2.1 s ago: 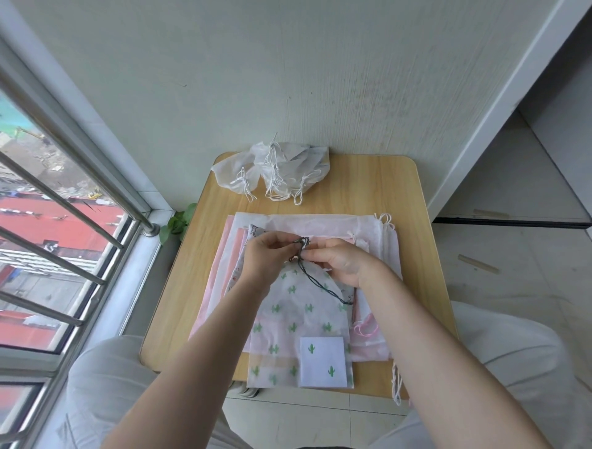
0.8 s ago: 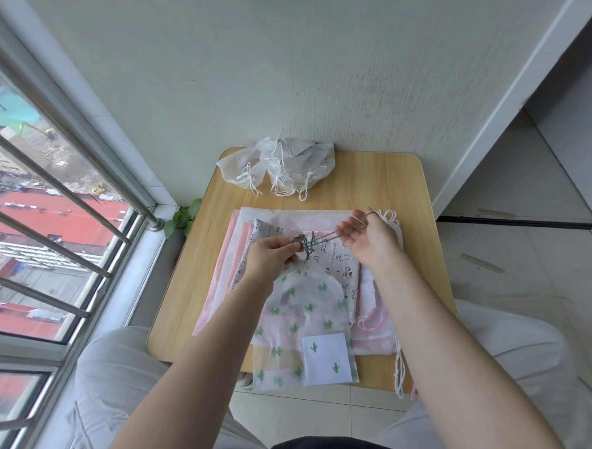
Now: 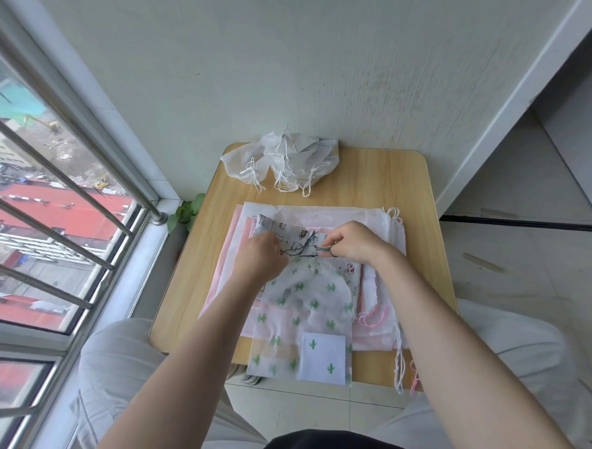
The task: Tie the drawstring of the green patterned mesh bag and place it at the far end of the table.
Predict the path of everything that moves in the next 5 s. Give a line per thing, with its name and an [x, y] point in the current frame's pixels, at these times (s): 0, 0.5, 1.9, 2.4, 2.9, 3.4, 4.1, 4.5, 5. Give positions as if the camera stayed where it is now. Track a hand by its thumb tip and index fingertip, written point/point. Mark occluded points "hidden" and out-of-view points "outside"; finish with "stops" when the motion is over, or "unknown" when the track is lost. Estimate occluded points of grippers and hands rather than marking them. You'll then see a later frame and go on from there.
left hand: [276, 256]/[278, 249] [298, 247]/[284, 256] [306, 256]/[301, 256] [306, 231]/[302, 249] [310, 241]/[299, 256] [303, 239]/[310, 250] [303, 243]/[300, 238] [306, 242]/[298, 245] [306, 245]/[305, 237]
right hand: [325, 254]/[320, 250] [325, 246]/[314, 244] [325, 246]/[312, 246] [325, 247]/[312, 246] [308, 233]/[318, 247] [315, 232]/[302, 227] [304, 250]/[312, 238] [309, 252]/[312, 245] [309, 244]/[309, 241]

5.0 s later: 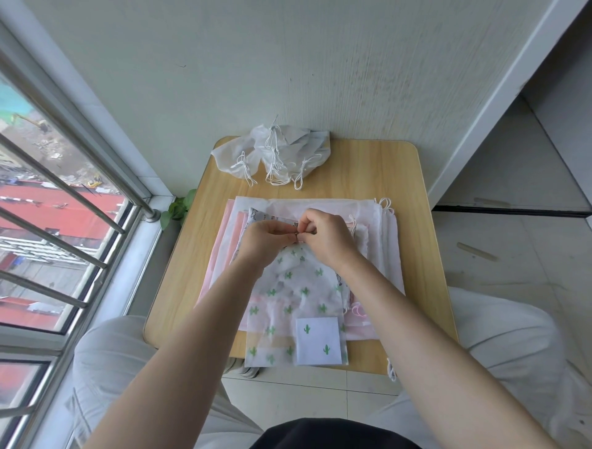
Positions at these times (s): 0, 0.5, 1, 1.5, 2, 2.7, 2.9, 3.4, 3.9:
green cactus patterned mesh bag: [297, 304] [298, 303] [298, 302] [295, 307] [294, 307] [287, 295] [286, 296] [316, 245] [318, 137]
left hand: [298, 238]/[297, 230] [296, 238]/[298, 240] [295, 236]/[295, 238] [299, 241]/[295, 237] [306, 245]/[301, 242] [283, 230]/[276, 242] [277, 240]/[270, 244] [298, 187]/[289, 186] [309, 151]/[310, 166]
right hand: [301, 236]/[301, 233] [304, 235]/[300, 232] [311, 233]/[302, 234] [310, 245]/[309, 246] [310, 243]/[310, 245] [314, 228]/[316, 228] [313, 230]/[316, 230] [320, 204]/[333, 205] [322, 153]/[321, 143]

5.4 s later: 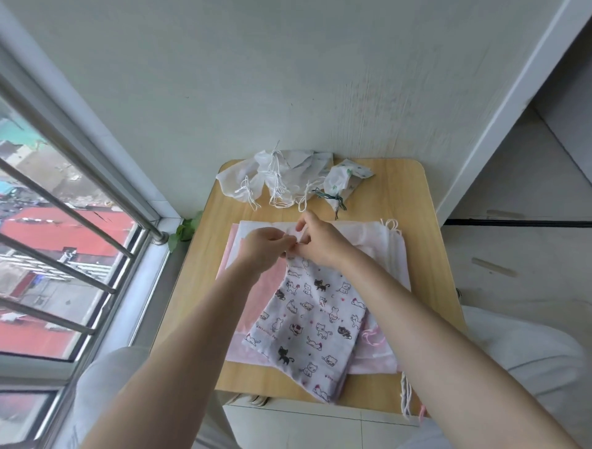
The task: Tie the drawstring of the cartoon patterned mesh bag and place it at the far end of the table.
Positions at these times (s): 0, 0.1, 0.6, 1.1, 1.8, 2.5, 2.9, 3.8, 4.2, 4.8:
white cartoon cat patterned bag: [309, 322] [306, 323] [290, 307] [289, 312] [285, 310] [291, 330] [293, 333] [288, 335] [290, 341] [294, 339]
pink strawberry patterned bag: [339, 381] [338, 382] [348, 318] stops
left hand: [295, 237]/[292, 246] [284, 236]/[284, 242] [237, 239]/[244, 240] [243, 246]/[251, 252] [237, 256]/[245, 260] [261, 266]/[261, 282] [276, 273]/[262, 308] [275, 258]/[280, 269] [291, 269]/[309, 266] [297, 268]/[310, 283]
right hand: [285, 244]/[298, 231] [297, 252]/[306, 246] [327, 218]/[333, 233] [324, 240]/[321, 243] [312, 231]/[310, 235] [324, 254]/[329, 264] [327, 258]/[340, 279] [310, 272]/[320, 279] [300, 261]/[306, 270] [303, 276]/[294, 271]

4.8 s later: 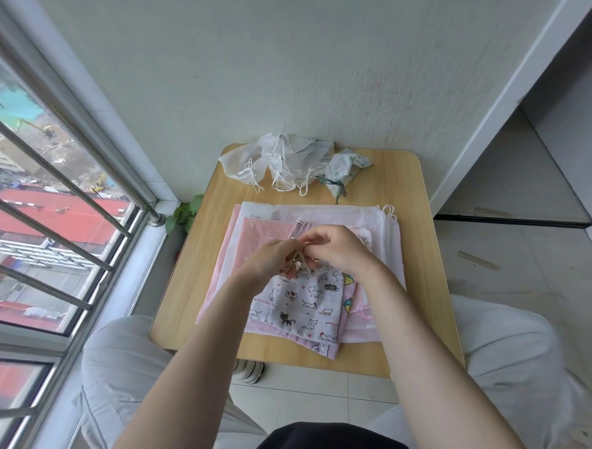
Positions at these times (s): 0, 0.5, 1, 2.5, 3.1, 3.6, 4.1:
left hand: [300, 244]/[311, 259] [290, 238]/[305, 253] [295, 238]/[303, 251] [285, 230]/[291, 238] [305, 247]/[301, 240] [296, 248]/[300, 244] [303, 241]/[301, 244]
right hand: [305, 252]/[298, 246] [326, 234]/[318, 233] [316, 247]/[300, 244] [311, 236]/[315, 249] [314, 243]/[319, 251] [306, 251]/[302, 246] [312, 244]/[310, 242]

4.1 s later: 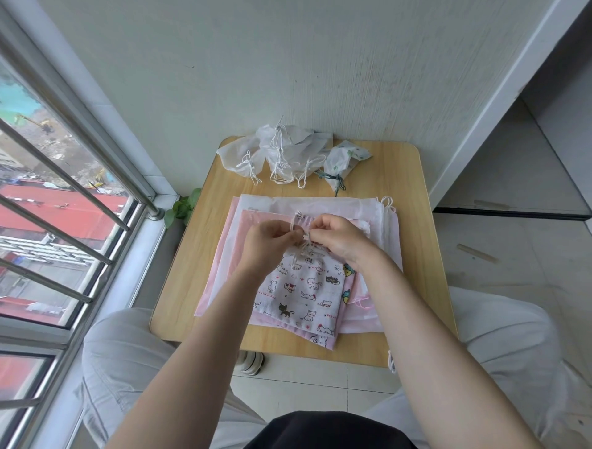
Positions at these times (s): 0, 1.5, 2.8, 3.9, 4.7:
left hand: [301, 233]/[299, 236] [286, 241]/[290, 225] [304, 232]/[312, 233] [298, 234]/[302, 242] [306, 230]/[292, 229]

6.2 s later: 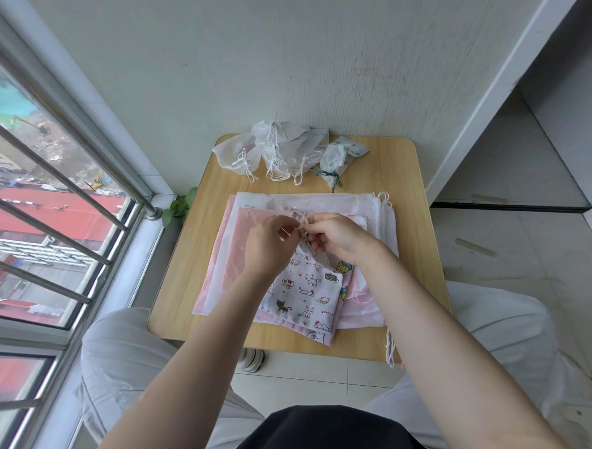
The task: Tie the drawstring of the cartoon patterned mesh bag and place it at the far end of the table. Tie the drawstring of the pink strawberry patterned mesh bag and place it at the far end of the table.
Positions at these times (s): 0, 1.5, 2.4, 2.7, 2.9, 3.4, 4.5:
white cartoon cat patterned bag: [301, 285] [300, 286] [296, 214] [314, 139] [304, 113] [304, 137] [304, 137]
pink strawberry patterned bag: [345, 279] [345, 279] [345, 279] [345, 279] [345, 279] [313, 237] [273, 272]
left hand: [296, 231]/[297, 225] [284, 253]/[278, 247] [286, 150]/[279, 153] [272, 120]/[270, 130] [274, 132]/[279, 141] [295, 206]/[292, 210] [263, 219]/[265, 213]
right hand: [305, 231]/[301, 230] [308, 230]/[302, 229] [331, 192]/[335, 192] [336, 93]/[333, 95] [308, 115]/[309, 89] [329, 200]/[327, 203] [281, 229]/[284, 227]

